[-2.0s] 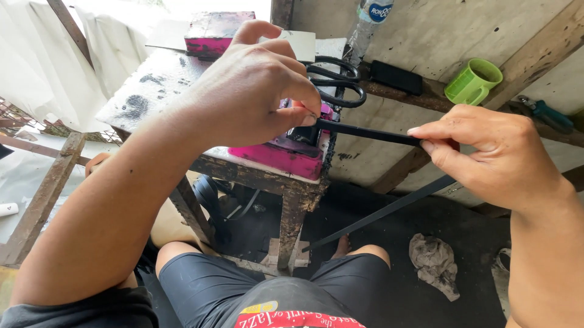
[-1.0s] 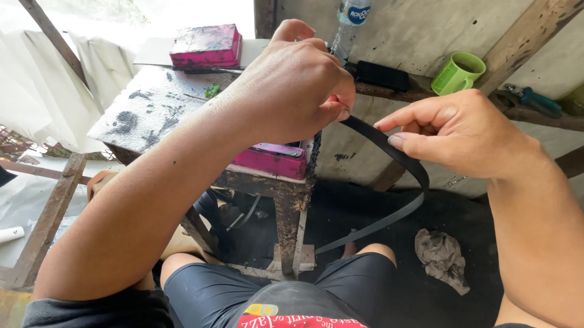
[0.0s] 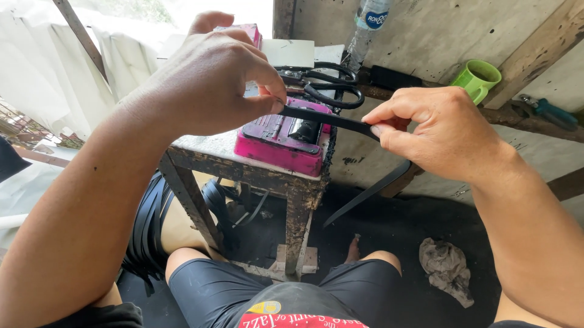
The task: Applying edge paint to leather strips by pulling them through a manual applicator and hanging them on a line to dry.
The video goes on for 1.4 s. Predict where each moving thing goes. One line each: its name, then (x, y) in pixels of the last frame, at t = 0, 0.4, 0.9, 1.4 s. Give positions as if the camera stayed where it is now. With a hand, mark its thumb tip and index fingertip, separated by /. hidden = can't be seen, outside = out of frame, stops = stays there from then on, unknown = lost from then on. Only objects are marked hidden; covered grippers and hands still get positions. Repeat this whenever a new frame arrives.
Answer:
black leather strip: (401, 169) (406, 171) (453, 184) (459, 182)
left hand: (283, 101)/(284, 103) (287, 111)/(287, 109) (331, 122)/(333, 124) (350, 126)/(352, 130)
right hand: (376, 126)/(367, 123) (379, 128)/(368, 125) (428, 139)/(420, 137) (448, 147)/(441, 140)

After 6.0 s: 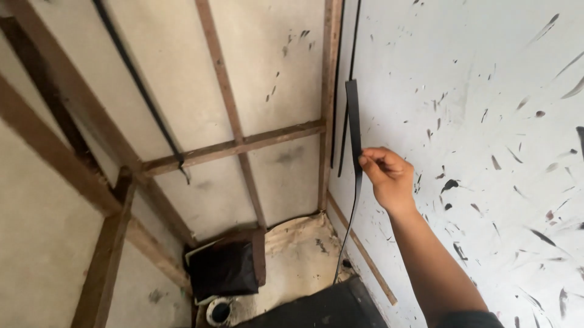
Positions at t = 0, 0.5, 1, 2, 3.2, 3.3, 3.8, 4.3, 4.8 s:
black leather strip: (359, 178) (365, 126) (369, 94) (376, 37) (383, 21) (384, 17) (384, 12) (381, 10) (380, 8)
right hand: (363, 159)/(363, 153) (374, 96)/(373, 91) (376, 71)/(377, 66) (388, 12)/(389, 10) outside outside outside outside outside

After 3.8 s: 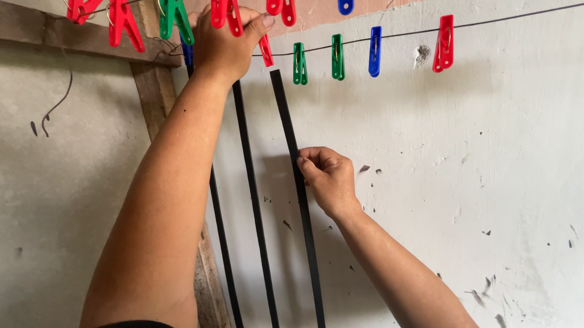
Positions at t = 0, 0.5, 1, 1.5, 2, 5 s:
black leather strip: (302, 196) (296, 194) (293, 192) (291, 193) (288, 200) hidden
left hand: (270, 14)/(265, 31) (269, 15)/(265, 34) (270, 17)/(267, 36) (270, 18)/(260, 47) (217, 38)/(223, 34) unknown
right hand: (302, 159)/(297, 159) (295, 154)/(291, 155) (292, 151)/(287, 153) (291, 150)/(286, 151) (287, 151)/(286, 139) outside

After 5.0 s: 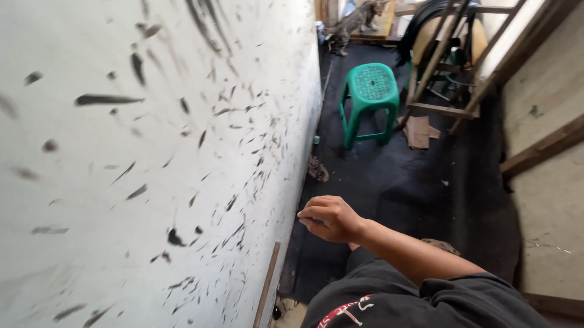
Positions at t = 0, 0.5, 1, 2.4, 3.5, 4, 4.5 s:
right hand: (302, 217)/(302, 219) (394, 121)/(393, 122) (462, 79)/(461, 78) outside outside unknown

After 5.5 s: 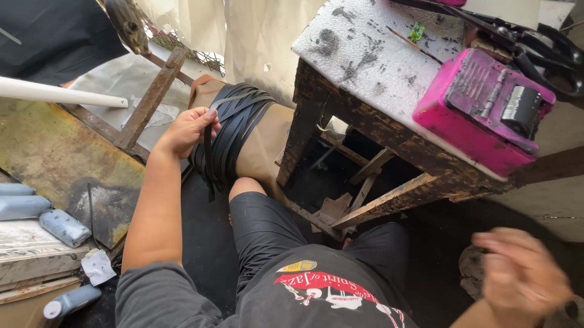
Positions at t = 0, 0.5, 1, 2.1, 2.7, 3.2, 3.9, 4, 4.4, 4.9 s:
black leather strip: (208, 141) (283, 168) (300, 173) (299, 165) (288, 195) (277, 223) (406, 210) (415, 205) stops
left hand: (216, 112)/(217, 123) (283, 161)/(300, 155) (249, 120)/(265, 117) (206, 104)/(218, 94) (165, 129)/(148, 129) (389, 291)/(409, 263) (347, 197)/(357, 183) (345, 187)/(353, 179) (344, 181)/(350, 174) (337, 181)/(346, 173)
right hand: (481, 253)/(475, 247) (301, 235)/(294, 204) (383, 251)/(366, 246) unknown

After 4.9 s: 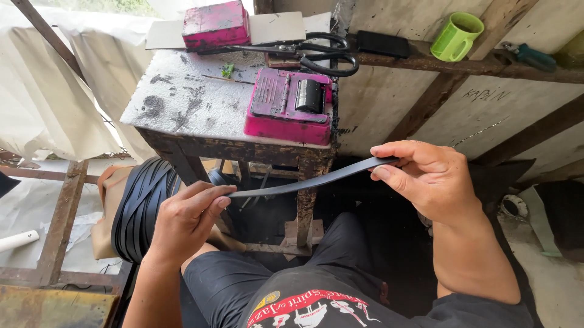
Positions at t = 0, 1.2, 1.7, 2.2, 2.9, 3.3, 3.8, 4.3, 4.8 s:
black leather strip: (292, 187) (140, 79) (138, 87) (261, 75) (257, 74) (258, 81) (298, 88) (330, 92) (181, 65)
right hand: (380, 175)/(379, 154) (357, 70)/(365, 64) (323, 64)/(321, 61) (311, 71)/(309, 68) (304, 79)/(297, 76) (311, 84)/(301, 82) (354, 91)/(349, 90) (379, 96)/(375, 91) (331, 84)/(329, 88)

